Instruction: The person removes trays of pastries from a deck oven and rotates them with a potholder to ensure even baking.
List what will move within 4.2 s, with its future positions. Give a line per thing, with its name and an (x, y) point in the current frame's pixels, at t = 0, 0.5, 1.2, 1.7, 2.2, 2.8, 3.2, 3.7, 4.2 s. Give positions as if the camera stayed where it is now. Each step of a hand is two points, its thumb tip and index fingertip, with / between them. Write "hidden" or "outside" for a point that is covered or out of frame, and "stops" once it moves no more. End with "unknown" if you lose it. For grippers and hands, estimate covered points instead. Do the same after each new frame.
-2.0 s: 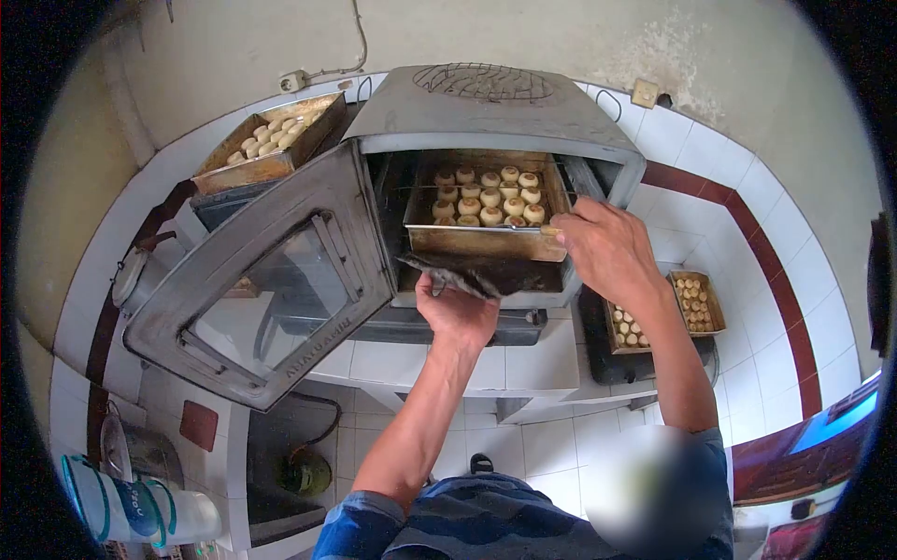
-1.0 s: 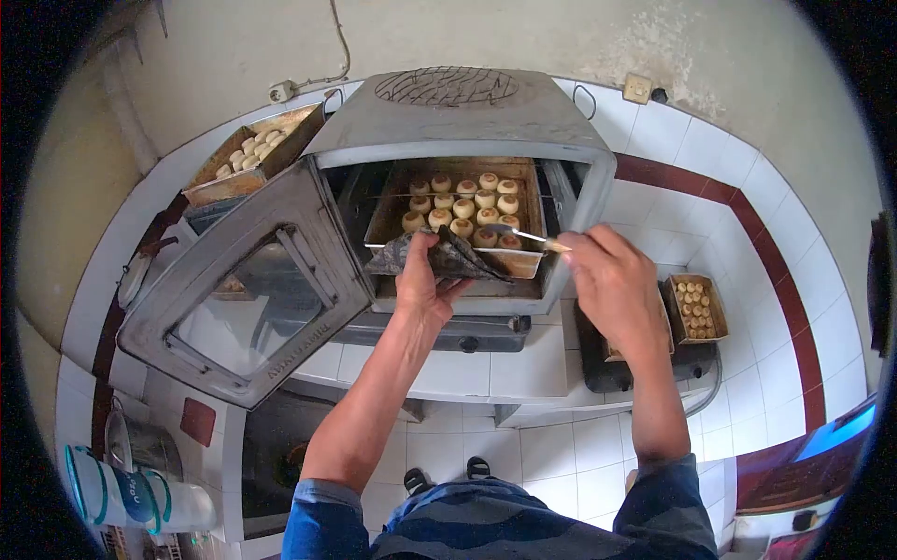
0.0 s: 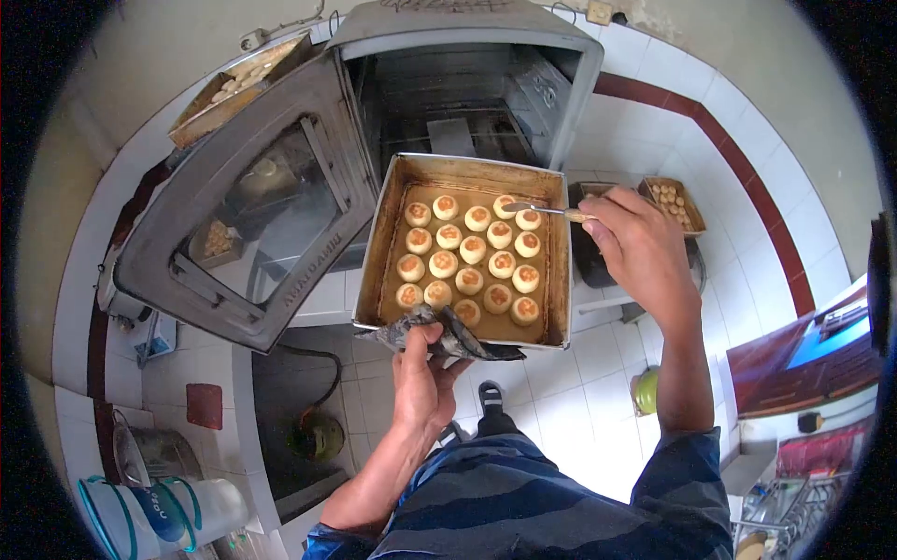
square metal baking tray of browned pastries: (468, 252) (486, 275) (490, 268) (489, 268) (489, 269) (488, 270) (485, 267) stops
dark cloth potholder: (442, 335) (459, 357) (468, 349) (468, 347) stops
small metal spatula with wooden handle: (554, 211) (550, 237) (543, 227) (560, 243) (544, 233) (521, 228) (543, 217) (552, 209) (564, 231)
left hand: (433, 325)/(443, 313) (453, 354)/(458, 339) (464, 344)/(466, 326) (465, 342)/(467, 326) (465, 344)/(465, 335) (464, 344)/(464, 335) (458, 342)/(461, 326) (460, 342)/(465, 337) (457, 340)/(461, 323)
right hand: (595, 224)/(591, 210) (585, 238)/(571, 232) (574, 228)/(555, 220) (591, 244)/(577, 241) (587, 240)/(574, 233) (560, 234)/(536, 220) (577, 234)/(560, 219) (580, 228)/(572, 214) (598, 245)/(591, 233)

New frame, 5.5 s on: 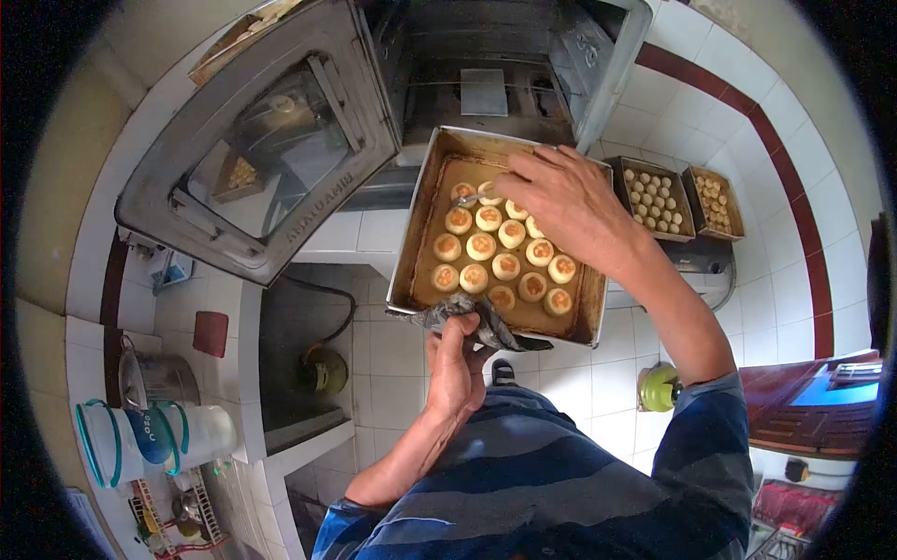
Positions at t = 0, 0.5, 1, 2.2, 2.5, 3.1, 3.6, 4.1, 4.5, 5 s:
square metal baking tray of browned pastries: (502, 235) (506, 241) (513, 243) (512, 241) (511, 242) (525, 246) (581, 309) (626, 348) (621, 367) (615, 425)
dark cloth potholder: (469, 321) (468, 319) (469, 320) (473, 322) (472, 322) (468, 334) (478, 371) (504, 366) (509, 364) (532, 387)
small metal spatula with wooden handle: (486, 195) (550, 229) (606, 307) (566, 288) (557, 274) (665, 294) (665, 368) (677, 387) (667, 417) (651, 482)
left hand: (467, 319)/(476, 298) (465, 315)/(475, 292) (465, 316)/(471, 292) (466, 316)/(472, 290) (465, 317)/(477, 303) (453, 325)/(468, 293) (462, 366)/(483, 312) (482, 368)/(499, 297) (487, 371)/(512, 305) (532, 394)/(539, 334)
right hand: (531, 199)/(509, 183) (601, 235)/(581, 219) (651, 302)/(645, 300) (618, 312)/(610, 290) (608, 292)/(601, 271) (697, 323)/(699, 298) (680, 388)/(686, 366) (688, 409)/(696, 386) (677, 441)/(686, 418) (654, 501)/(665, 484)

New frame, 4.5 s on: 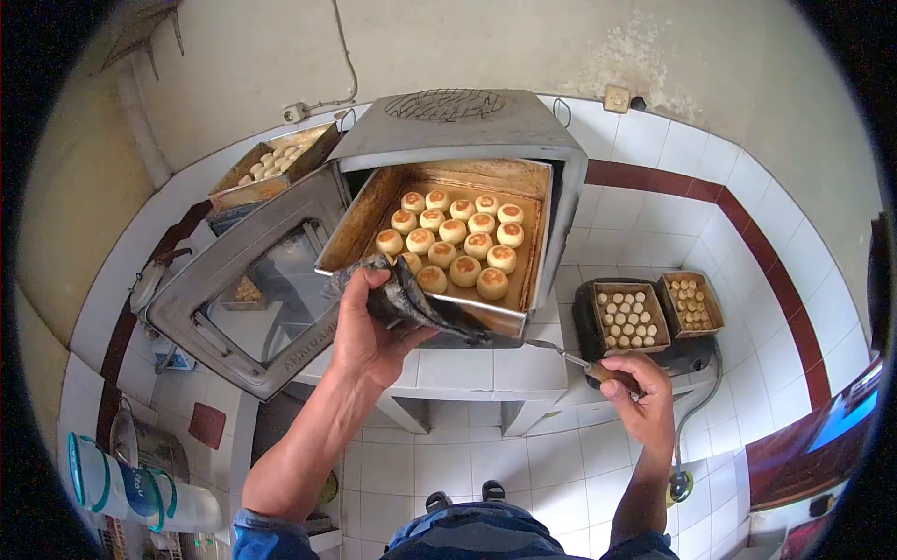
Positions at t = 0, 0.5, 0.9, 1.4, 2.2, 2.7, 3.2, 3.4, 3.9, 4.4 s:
square metal baking tray of browned pastries: (446, 241) (444, 263) (447, 266) (447, 255) (451, 256) (445, 254) (441, 260) stops
dark cloth potholder: (406, 295) (415, 296) (414, 281) (416, 266) (419, 257) (415, 259) (398, 413) (366, 488) (211, 486) (254, 519)
small metal spatula with wooden handle: (580, 363) (601, 444) (603, 475) (606, 479) (598, 496) (584, 502) (577, 501) (576, 494) (586, 462) (673, 489)
silver oven door with glass window: (256, 284) (256, 284) (256, 284) (256, 284) (256, 284) (256, 284) (256, 284) (256, 284) (256, 284) (271, 373)
left hand: (382, 271)/(409, 266) (398, 262)/(415, 261) (404, 247)/(418, 246) (407, 230)/(421, 236) (406, 227)/(422, 231) (408, 249)/(417, 267) (340, 410)/(388, 370) (309, 488)/(352, 460) (190, 490)/(198, 476) (209, 500)/(223, 485)
right hand: (604, 384)/(606, 364) (618, 468)/(624, 447) (618, 501)/(625, 482) (620, 504)/(630, 486) (610, 518)/(617, 500) (597, 523)/(602, 502) (591, 521)/(596, 499) (589, 514)/(593, 493) (596, 499)/(598, 472) (655, 530)/(650, 503)

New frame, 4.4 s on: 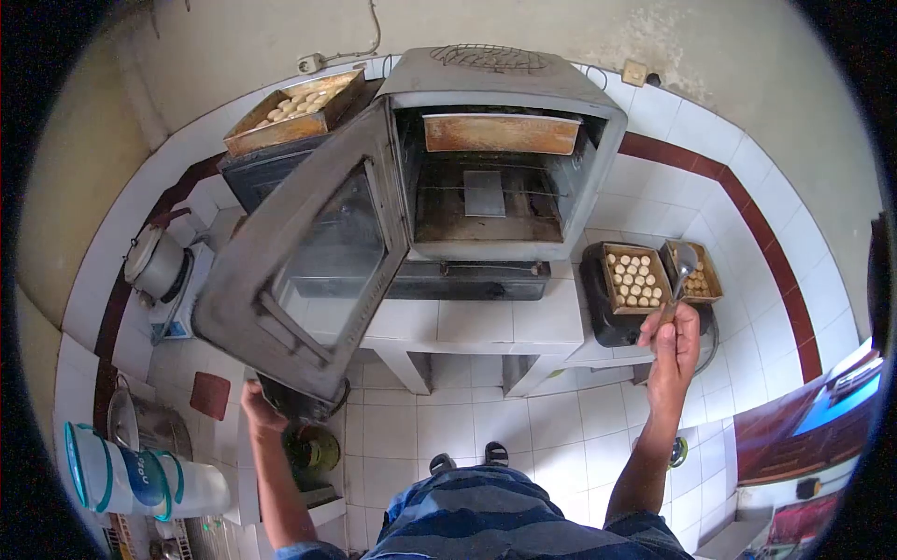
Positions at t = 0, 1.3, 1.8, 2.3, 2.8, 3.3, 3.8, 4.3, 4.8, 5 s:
dark cloth potholder: (301, 398) (419, 349) (419, 328) (418, 317) (424, 318) (417, 321) (414, 326) (323, 318) (280, 335) (280, 337)
small metal spatula with wooden handle: (676, 291) (611, 224) (593, 210) (592, 205) (618, 191) (621, 195) (525, 232) (419, 211) (367, 193) (368, 191)
silver oven door with glass window: (320, 259) (500, 177) stops
left hand: (256, 383)/(272, 366) (374, 347)/(404, 338) (379, 322)/(407, 315) (377, 314)/(404, 306) (383, 315)/(410, 307) (393, 321)/(422, 317) (386, 318)/(419, 315) (300, 306)/(330, 301) (255, 327)/(278, 323) (254, 330)/(277, 326)
right hand: (669, 323)/(661, 309) (590, 237)/(591, 238) (575, 216)/(577, 218) (574, 210)/(576, 214) (594, 193)/(600, 198) (596, 200)/(601, 206) (516, 242)/(522, 236) (408, 228)/(411, 221) (345, 207)/(352, 217) (345, 202)/(351, 211)

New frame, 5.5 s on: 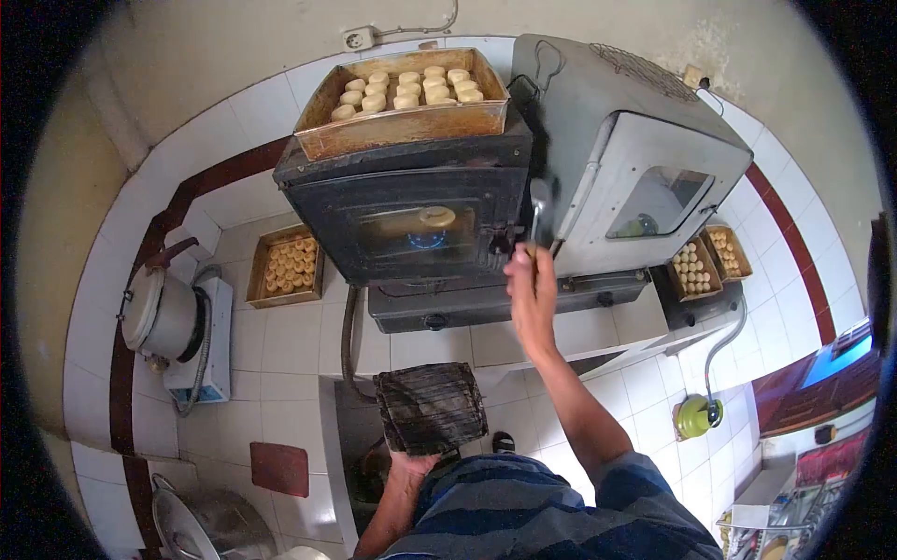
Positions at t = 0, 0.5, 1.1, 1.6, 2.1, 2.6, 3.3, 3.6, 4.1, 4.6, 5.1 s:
dark cloth potholder: (430, 407) (474, 404) (452, 374) (412, 324) (403, 310) (402, 298) (405, 294) (401, 302) (400, 289) (401, 289) (406, 342)
small metal spatula with wooden handle: (534, 227) (535, 330) (484, 280) (449, 236) (438, 221) (443, 218) (433, 244) (440, 264) (457, 278) (475, 266) (454, 237)
black oven door with glass window: (409, 227) (402, 261) (251, 287) stops
square metal baking tray of browned pastries: hidden (417, 215) (417, 215) (417, 215) (417, 215) (415, 218) (412, 232) (411, 240) (419, 250) (422, 243) (430, 275)
left hand: (387, 407)/(422, 390) (437, 404)/(466, 391) (408, 381)/(444, 362) (364, 327)/(404, 307) (365, 309)/(397, 288) (362, 300)/(395, 272) (365, 291)/(395, 259) (364, 297)/(395, 265) (390, 288)/(405, 277) (391, 274)/(406, 272) (397, 335)/(408, 326)
right hand: (517, 256)/(517, 254) (549, 340)/(546, 330) (517, 307)/(506, 287) (479, 268)/(462, 239) (463, 238)/(453, 219) (467, 234)/(455, 217) (468, 252)/(462, 241) (471, 272)/(467, 263) (495, 291)/(488, 275) (515, 287)/(503, 268) (493, 248)/(478, 234)

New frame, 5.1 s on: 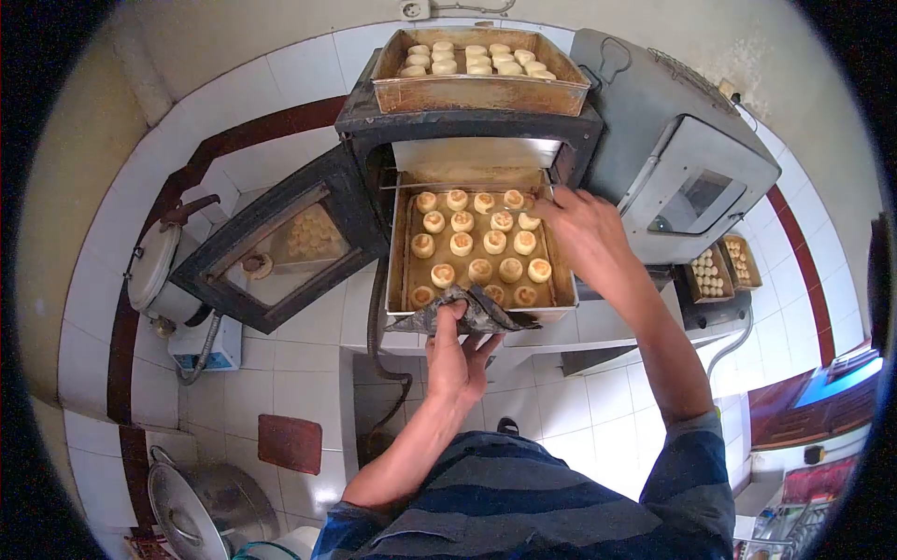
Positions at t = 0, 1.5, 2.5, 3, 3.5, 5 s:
dark cloth potholder: (462, 312) (461, 314) (455, 313) (452, 315) (452, 315) (485, 385)
small metal spatula with wooden handle: (524, 209) (515, 194) (462, 246) (454, 253) (443, 241) (641, 256)
square metal baking tray of browned pastries: (479, 248) (480, 247) (473, 247) (472, 244) (472, 246) (482, 294)
left hand: (458, 303)/(462, 297) (459, 305)/(461, 298) (458, 304)/(463, 299) (457, 303)/(463, 301) (457, 304)/(463, 300) (485, 374)/(488, 354)
right hand: (562, 224)/(548, 209) (545, 204)/(539, 198) (505, 252)/(490, 239) (492, 251)/(483, 244) (481, 237)/(475, 230) (670, 276)/(664, 257)

